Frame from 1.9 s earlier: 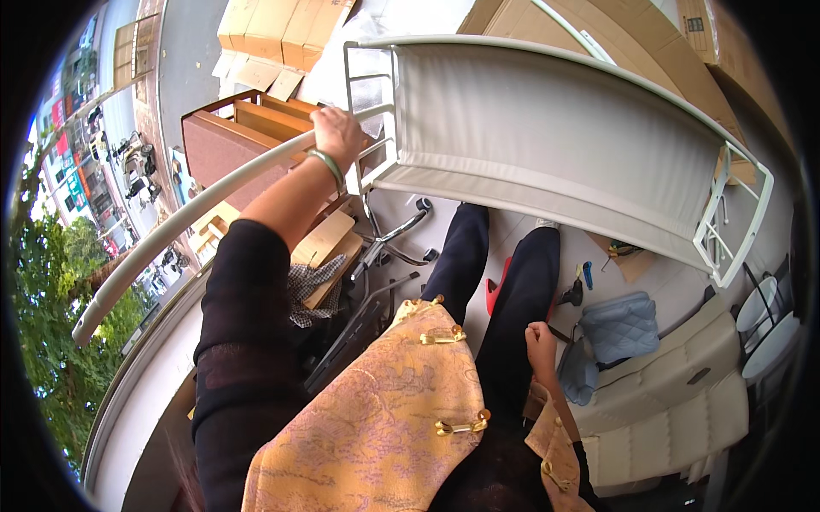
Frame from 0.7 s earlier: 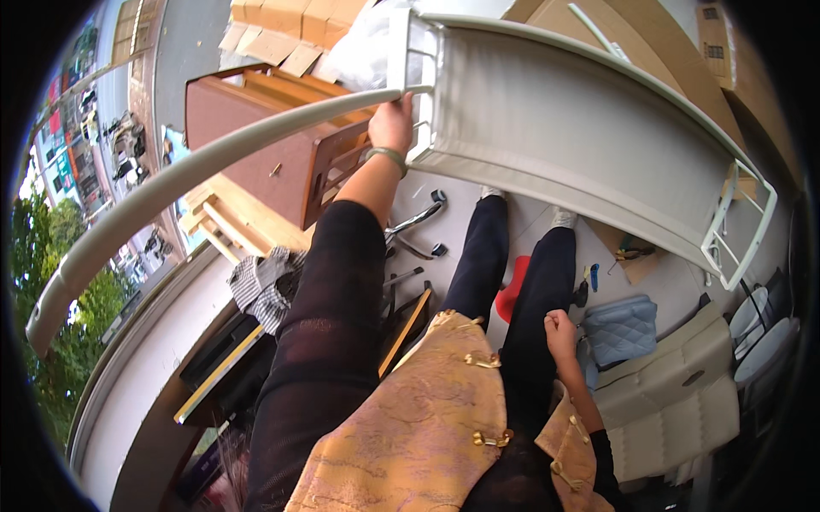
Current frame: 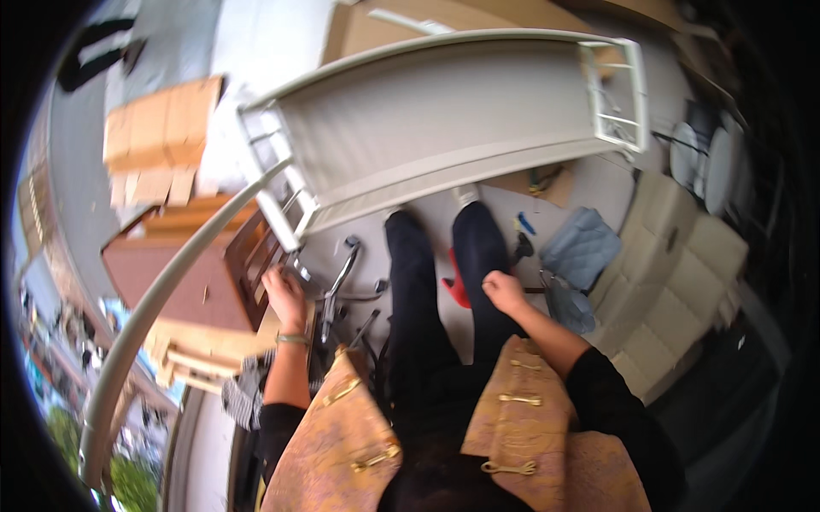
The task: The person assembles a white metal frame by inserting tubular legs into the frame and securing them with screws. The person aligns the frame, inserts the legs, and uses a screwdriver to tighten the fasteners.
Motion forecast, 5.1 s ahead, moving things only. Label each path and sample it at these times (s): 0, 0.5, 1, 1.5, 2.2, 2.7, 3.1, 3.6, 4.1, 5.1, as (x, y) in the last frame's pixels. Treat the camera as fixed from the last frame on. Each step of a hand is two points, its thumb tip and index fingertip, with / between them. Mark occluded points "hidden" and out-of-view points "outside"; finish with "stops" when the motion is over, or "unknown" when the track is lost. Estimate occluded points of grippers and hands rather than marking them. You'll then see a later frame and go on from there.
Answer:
white metal rack frame with gray fabric shelf: (442, 122) (442, 122) (455, 99) (461, 127) (450, 160) (460, 151) (462, 149) (466, 150) (477, 151) (572, 154)
white metal tube leg: hidden hidden (653, 125) (653, 125) (653, 125) (653, 125) (653, 125) (592, 90) (578, 157) (739, 235)
white metal tube leg: hidden hidden (662, 133) (662, 133) (551, 136) (560, 149) stops
left hand: (288, 278)/(283, 264) (463, 230)/(460, 227) (530, 160)/(526, 151) (490, 190)/(487, 187) (497, 215)/(500, 201) (502, 212)/(506, 200) (499, 215)/(503, 204) (499, 210)/(503, 202) (498, 216)/(502, 204) (771, 276)/(765, 272)
right hand: (485, 283)/(487, 283) (512, 266)/(513, 259) (595, 216)/(597, 212) (606, 165)/(607, 164) (522, 124)/(523, 125) (586, 154)/(585, 153) (547, 147)/(547, 140) (542, 121)/(541, 119) (625, 204)/(629, 202) (635, 166)/(642, 157)

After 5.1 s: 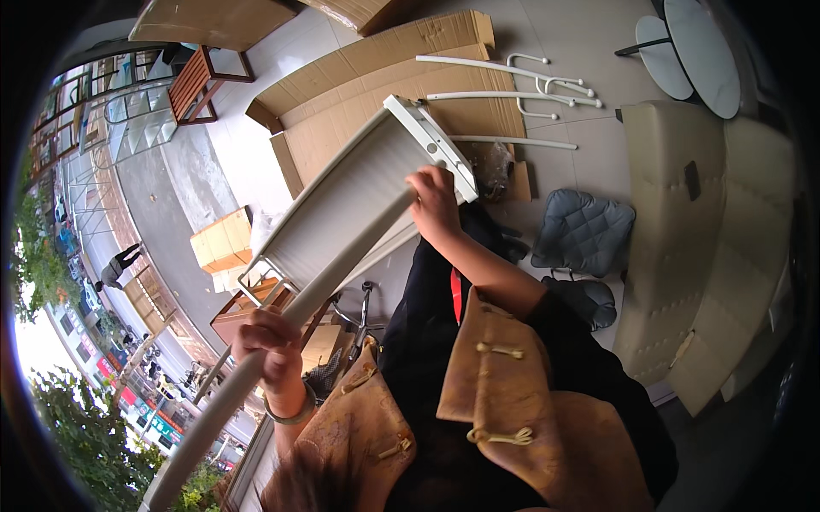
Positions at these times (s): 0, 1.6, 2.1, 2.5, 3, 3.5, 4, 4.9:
white metal tube leg: (314, 297) (347, 216) (342, 240) (348, 232) (296, 206) (348, 233) (341, 227) (350, 232)
left hand: (285, 353)/(278, 346) (424, 264)/(405, 235) (374, 343)/(360, 332) (420, 353)/(380, 334) (236, 233)/(255, 264) (399, 335)/(363, 313) (350, 295)/(315, 288) (370, 288)/(343, 295)
right hand: (415, 192)/(412, 182) (414, 141)/(407, 148) (411, 139)/(414, 155) (418, 137)/(421, 157) (392, 138)/(397, 145) (409, 140)/(418, 153) (405, 142)/(412, 155) (406, 145)/(408, 154)

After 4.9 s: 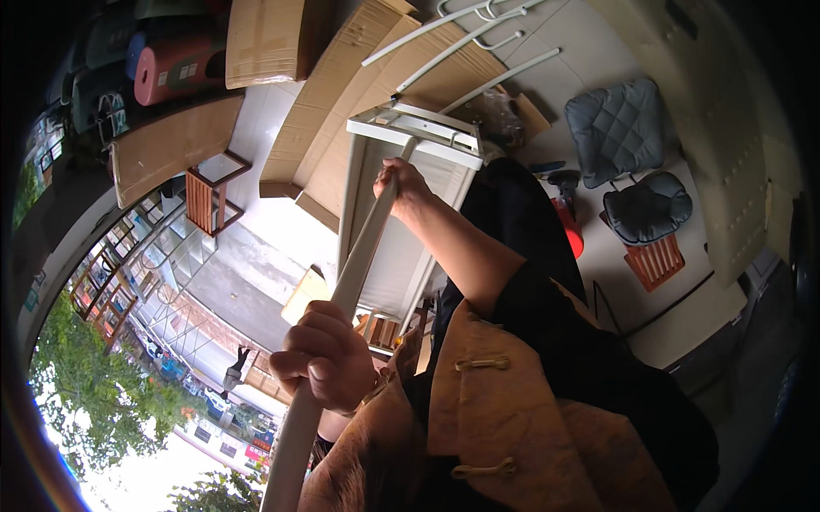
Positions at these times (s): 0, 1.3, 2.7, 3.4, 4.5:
white metal tube leg: (348, 284) (294, 473) (303, 340) (262, 451) (301, 396)
left hand: (322, 360)/(320, 365) (288, 362)/(309, 361) (323, 362)/(307, 338) (296, 451)/(213, 424) (388, 295)/(358, 262)
right hand: (383, 159)/(389, 167) outside outside/(246, 501) (212, 496)/(210, 486) outside

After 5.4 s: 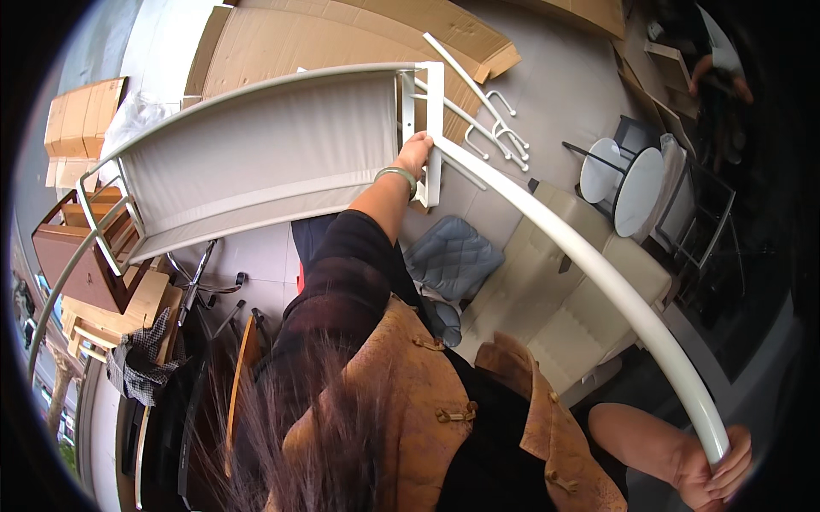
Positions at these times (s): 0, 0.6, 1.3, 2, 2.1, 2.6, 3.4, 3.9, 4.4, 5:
white metal tube leg: (599, 275) (576, 275) (579, 258) (541, 238) (535, 228) (543, 208) (563, 165) stops
left hand: (431, 137)/(437, 136) (426, 137)/(430, 140) (461, 139)/(463, 155) (456, 141)/(464, 149) (457, 141)/(466, 148) (457, 139)/(465, 143) (323, 237)/(328, 239) (160, 272)/(159, 271) (95, 274)/(94, 274) (191, 244)/(193, 245)

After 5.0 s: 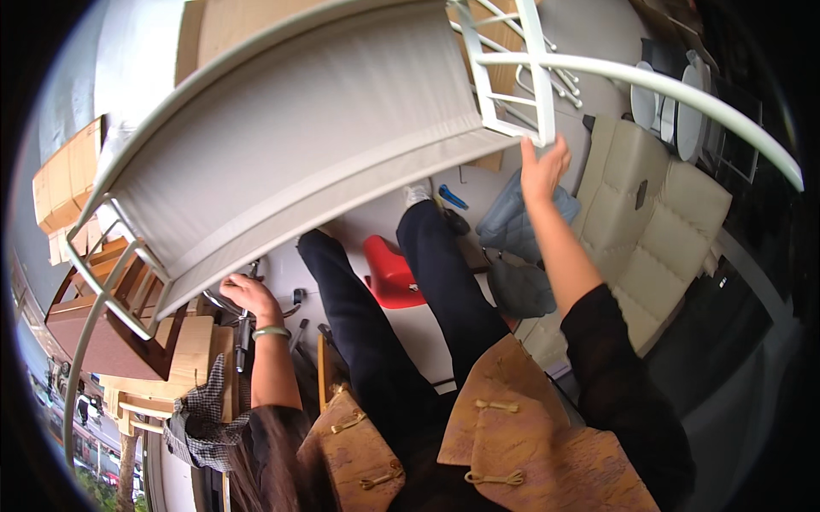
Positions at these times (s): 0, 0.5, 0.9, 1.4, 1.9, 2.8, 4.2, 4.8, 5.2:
white metal rack frame with gray fabric shelf: (301, 141) (321, 125) (329, 103) (367, 127) (356, 98) (500, 213) (499, 99) (494, 96) (487, 93)
white metal tube leg: (666, 87) (666, 87) (666, 87) (666, 87) (666, 87) (666, 87) (666, 87) (666, 87) (570, 76)
small metal screw: hidden hidden hidden hidden hidden (537, 221) (473, 75) hidden hidden
left hand: (231, 272)/(233, 273) (217, 233)/(222, 244) (197, 200)/(193, 202) (395, 258)/(394, 255) (386, 249)/(386, 247) (540, 205)/(545, 191) (546, 160)/(528, 115) (546, 142)/(526, 102) (545, 79)/(536, 66)
right hand: (521, 139)/(554, 135) (540, 149)/(552, 150) (529, 101)/(516, 103) (511, 88)/(495, 89) (504, 88)/(486, 87) (523, 222)/(537, 209) (473, 77)/(473, 69) stops

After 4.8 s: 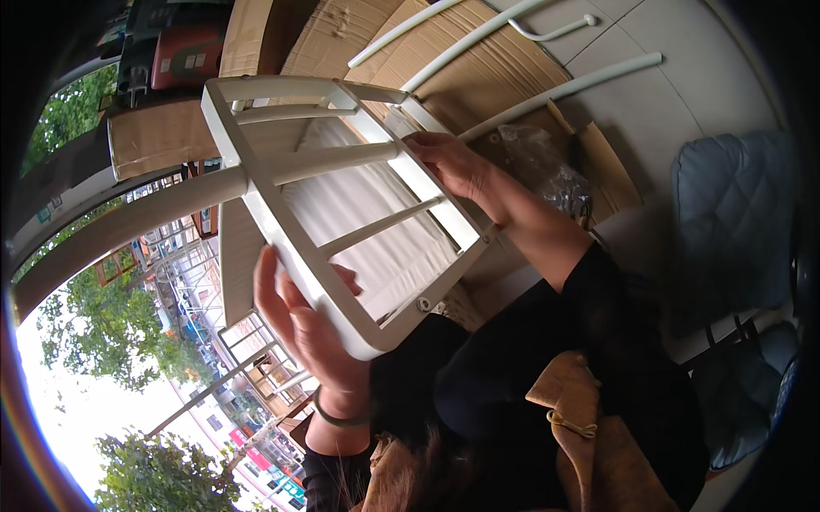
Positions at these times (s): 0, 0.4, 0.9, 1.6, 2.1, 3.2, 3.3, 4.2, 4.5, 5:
white metal tube leg: (173, 202) (183, 200) (192, 201) (216, 196) (218, 190) (216, 190) (214, 192) (212, 192) (215, 192) (218, 188)
left hand: (281, 300)/(266, 246) (221, 212)/(249, 173) (229, 210)/(252, 172) (216, 231)/(214, 176) (220, 239)/(210, 169) (214, 236)/(207, 169) (212, 231)/(203, 170) (211, 233)/(205, 168) (214, 234)/(208, 165) (221, 229)/(216, 163)
right hand: (405, 144)/(397, 145) (404, 148)/(398, 153) (401, 136)/(395, 154) (396, 150)/(396, 163) (390, 153)/(393, 167) (388, 155)/(386, 169) (387, 154)/(386, 170) (398, 143)/(387, 152) (387, 143)/(389, 164) (397, 144)/(388, 155)

